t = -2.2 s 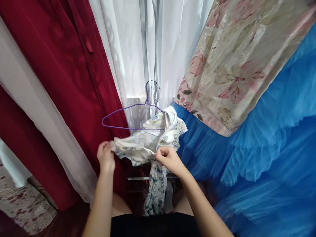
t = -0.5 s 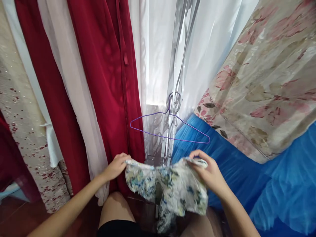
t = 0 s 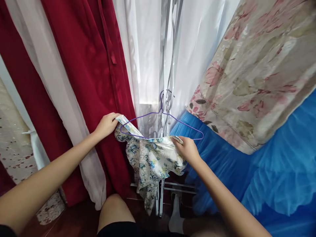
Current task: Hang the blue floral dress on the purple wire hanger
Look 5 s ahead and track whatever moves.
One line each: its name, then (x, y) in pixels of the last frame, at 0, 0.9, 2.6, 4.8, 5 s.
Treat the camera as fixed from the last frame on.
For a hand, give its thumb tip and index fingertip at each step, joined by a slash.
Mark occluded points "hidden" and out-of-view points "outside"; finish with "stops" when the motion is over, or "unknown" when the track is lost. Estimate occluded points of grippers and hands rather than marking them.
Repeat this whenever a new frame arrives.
blue floral dress: (151, 161) (149, 173) (165, 161) (162, 162) (163, 164)
purple wire hanger: (162, 124) (162, 124) (162, 119) (176, 123) (176, 123)
left hand: (119, 119)/(124, 118) (108, 134)/(112, 132) (127, 131)/(127, 133) unknown

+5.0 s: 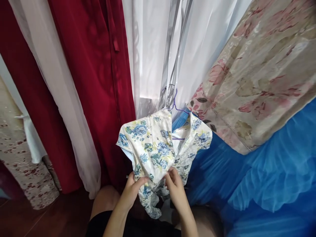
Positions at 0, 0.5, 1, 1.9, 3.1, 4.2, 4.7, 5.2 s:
blue floral dress: (159, 158) (155, 158) (168, 159) (172, 160) (167, 145) (183, 182) (174, 186) (168, 188)
left hand: (147, 176)/(144, 169) (139, 174)/(137, 167) (167, 187)/(173, 183) (175, 122)/(175, 124) (143, 106)/(140, 103) (171, 169)/(167, 173) unknown
right hand: (165, 172)/(165, 171) (168, 175)/(168, 182) (169, 183)/(173, 193) (172, 205)/(178, 208) (170, 148)/(174, 157) (190, 185)/(187, 182) unknown

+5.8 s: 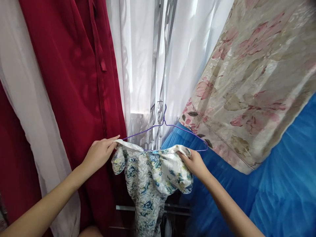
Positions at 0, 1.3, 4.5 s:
blue floral dress: (151, 181) (160, 200) (140, 210)
purple wire hanger: (163, 135) (169, 140) hidden
left hand: (117, 142)/(122, 140) (145, 139)/(137, 148) (94, 232)/(121, 208)
right hand: (179, 152)/(180, 157) (204, 162)/(217, 141) outside

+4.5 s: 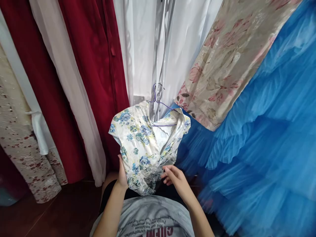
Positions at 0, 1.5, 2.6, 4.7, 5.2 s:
blue floral dress: (147, 148) (155, 141) (155, 142) (167, 159) (166, 162)
left hand: (124, 154)/(136, 149) (161, 177)/(162, 177) (162, 151)/(163, 146) (158, 134)/(157, 137) (161, 145)/(162, 151)
right hand: (165, 168)/(162, 171) (157, 115)/(157, 117) (167, 107)/(165, 108) unknown

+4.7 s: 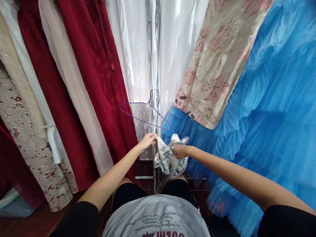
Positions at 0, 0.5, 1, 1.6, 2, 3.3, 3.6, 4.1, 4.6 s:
blue floral dress: (169, 159) (167, 162) (164, 147) (157, 142) (153, 147) (158, 149) (156, 146) stops
purple wire hanger: (148, 114) (148, 114) (148, 114) (148, 114) (148, 114) (169, 110) (155, 110) (158, 113) (158, 113)
left hand: (159, 136)/(158, 139) (161, 146)/(163, 152) (147, 139)/(143, 143) (126, 123)/(126, 120) (131, 110)/(128, 112) unknown

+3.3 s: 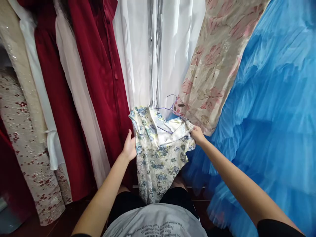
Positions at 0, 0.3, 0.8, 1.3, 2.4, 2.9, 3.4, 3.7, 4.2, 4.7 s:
blue floral dress: (158, 155) (156, 151) (155, 154) (155, 152) (158, 145) (159, 150) (163, 151) (173, 154) (166, 174) (160, 163)
purple wire hanger: (169, 117) (157, 117) (159, 120) stops
right hand: (183, 127)/(185, 131) (176, 120)/(182, 124) (165, 144)/(167, 141) (161, 156)/(163, 161) (162, 121)/(163, 123) (162, 126)/(164, 130) (162, 140)/(163, 143) (191, 146)/(189, 150) (166, 153)/(162, 161) (172, 144)/(171, 142)

